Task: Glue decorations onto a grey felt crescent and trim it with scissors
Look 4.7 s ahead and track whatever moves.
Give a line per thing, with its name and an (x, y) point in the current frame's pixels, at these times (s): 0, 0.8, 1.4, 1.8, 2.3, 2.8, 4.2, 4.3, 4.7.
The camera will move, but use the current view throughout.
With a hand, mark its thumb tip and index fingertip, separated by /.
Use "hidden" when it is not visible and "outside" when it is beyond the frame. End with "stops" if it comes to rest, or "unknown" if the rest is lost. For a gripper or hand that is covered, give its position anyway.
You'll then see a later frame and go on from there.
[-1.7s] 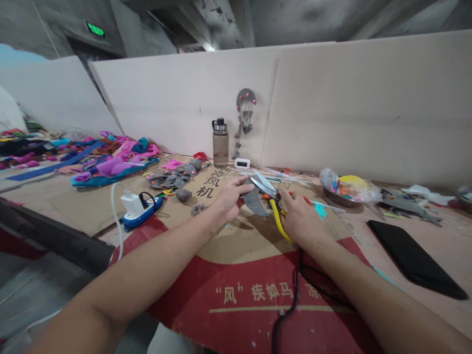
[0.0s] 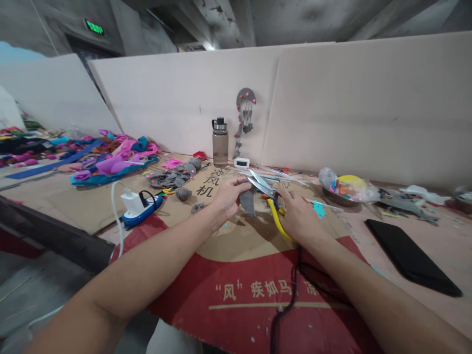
grey felt crescent: (248, 201) (250, 200) (249, 199) (252, 188) (253, 181) (257, 185) (266, 178) stops
left hand: (254, 185)/(252, 182) (253, 187)/(255, 183) (253, 186)/(255, 184) (251, 187)/(254, 178) (254, 191)/(251, 181) (259, 190)/(256, 186) stops

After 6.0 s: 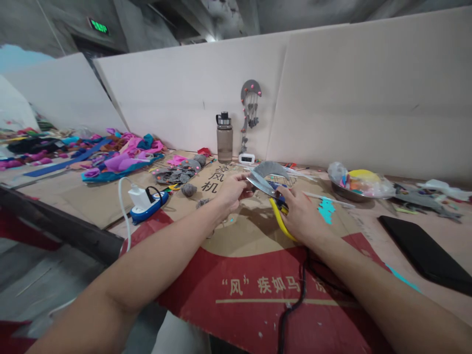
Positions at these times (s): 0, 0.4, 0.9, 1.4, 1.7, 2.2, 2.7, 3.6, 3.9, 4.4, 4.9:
grey felt crescent: (268, 170) (270, 169) (268, 171) (279, 190) (287, 181) (262, 166) (241, 161) (241, 163) (243, 163) (254, 165) (271, 175)
scissors with yellow and red handles: (274, 196) (281, 193) (280, 194) (310, 183) (314, 182) (301, 182) (281, 190) (280, 191) (285, 190) (288, 188) hidden
left hand: (255, 186)/(254, 178) (259, 185)/(258, 177) (255, 181)/(257, 175) (266, 194)/(279, 192) (275, 189)/(273, 187) (269, 181)/(255, 182) (254, 173)/(249, 173) (249, 171)/(245, 170) (250, 172)/(245, 172) (262, 177)/(256, 174) (281, 186)/(275, 187)
right hand: (278, 205)/(277, 191) (284, 201)/(285, 186) (287, 200)/(284, 192) (292, 181)/(302, 180) (292, 187)/(307, 181) (286, 192)/(289, 176) (287, 198)/(284, 186) (290, 199)/(282, 189) (290, 198)/(283, 188) (281, 194)/(283, 186) unknown

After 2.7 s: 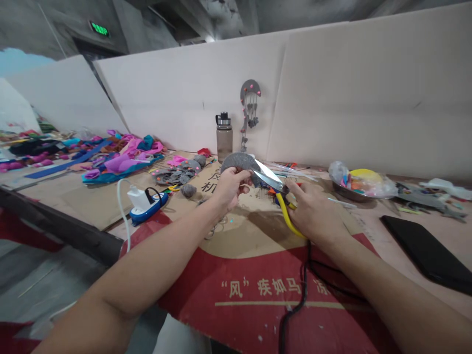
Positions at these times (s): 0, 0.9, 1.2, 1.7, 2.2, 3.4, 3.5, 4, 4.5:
grey felt crescent: (240, 161) (241, 164) (242, 163) (253, 165) (271, 176) (244, 162) (241, 163) (242, 164) (241, 167)
left hand: (254, 173)/(249, 174) (249, 172)/(245, 171) (250, 173)/(244, 172) (262, 178)/(256, 175) (281, 187)/(275, 188) (254, 170)/(246, 169) (252, 170)/(244, 169) (251, 171)/(244, 170) (247, 174)/(241, 174)

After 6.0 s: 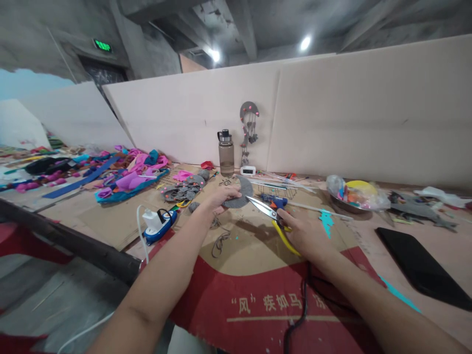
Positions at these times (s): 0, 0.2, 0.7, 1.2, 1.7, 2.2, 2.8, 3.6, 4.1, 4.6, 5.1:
grey felt crescent: (244, 194) (245, 194) (246, 196) (246, 197) (247, 197) (251, 203) (254, 203) (257, 202) (250, 192) (253, 190) (266, 203)
scissors with yellow and red handles: (275, 217) (279, 212) (281, 213) (280, 214) (279, 212) (280, 213) (280, 213) (276, 220) (289, 208) (277, 209) (303, 204)
left hand: (243, 196)/(240, 191) (244, 196)/(241, 191) (246, 198)/(242, 194) (246, 199)/(242, 196) (247, 196)/(246, 190) (253, 204)/(255, 197) (255, 203)/(254, 199) (257, 195)/(250, 194) (245, 186)/(240, 186) (247, 189)/(239, 188) (262, 198)/(260, 195)
right hand: (283, 223)/(278, 217) (286, 219)/(280, 209) (288, 219)/(283, 210) (294, 221)/(284, 211) (288, 220)/(281, 208) (291, 220)/(285, 211) (295, 221)/(285, 213) (279, 227)/(271, 218) (289, 220)/(287, 203) (277, 219)/(278, 205) (282, 210)/(291, 200)

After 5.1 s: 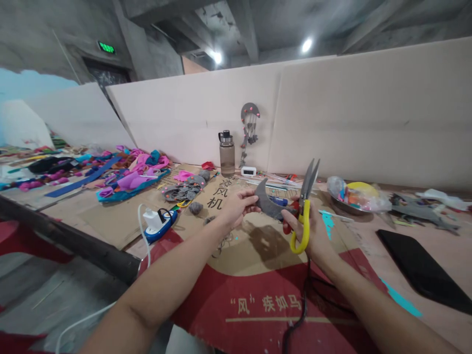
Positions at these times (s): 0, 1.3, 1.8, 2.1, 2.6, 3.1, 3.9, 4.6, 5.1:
grey felt crescent: (266, 204) (272, 206) (271, 206) (269, 204) (259, 201) (256, 196) (254, 196) (252, 192) (255, 195)
scissors with yellow and red handles: (303, 205) (301, 210) (299, 212) (296, 212) (279, 217) (288, 210) (281, 212) stops
left hand: (262, 198)/(260, 195) (271, 206)/(264, 202) (269, 204)/(263, 201) (268, 205)/(262, 200) (269, 207)/(267, 203) (252, 196)/(258, 184) (256, 197)/(255, 184) (250, 193)/(251, 182) (255, 198)/(255, 185)
right hand: (282, 210)/(291, 201) (280, 216)/(288, 206) (280, 217)/(288, 207) (278, 218)/(287, 206) (274, 225)/(276, 207) (281, 218)/(280, 204) (291, 217)/(283, 209) (287, 220)/(278, 206) (290, 220)/(281, 212)

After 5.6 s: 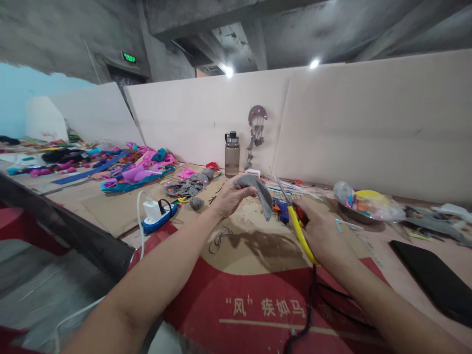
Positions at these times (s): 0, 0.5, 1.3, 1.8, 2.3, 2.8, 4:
grey felt crescent: (259, 188) (251, 181) (246, 183) (247, 183) (244, 183) (244, 183) (249, 187)
scissors with yellow and red handles: (291, 208) (283, 210) (281, 210) stops
left hand: (257, 189)/(259, 180) (250, 182)/(253, 173) (243, 174)/(254, 174) (245, 174)/(258, 178) (240, 172)/(252, 171) (240, 173)/(251, 171) (246, 177)/(254, 172)

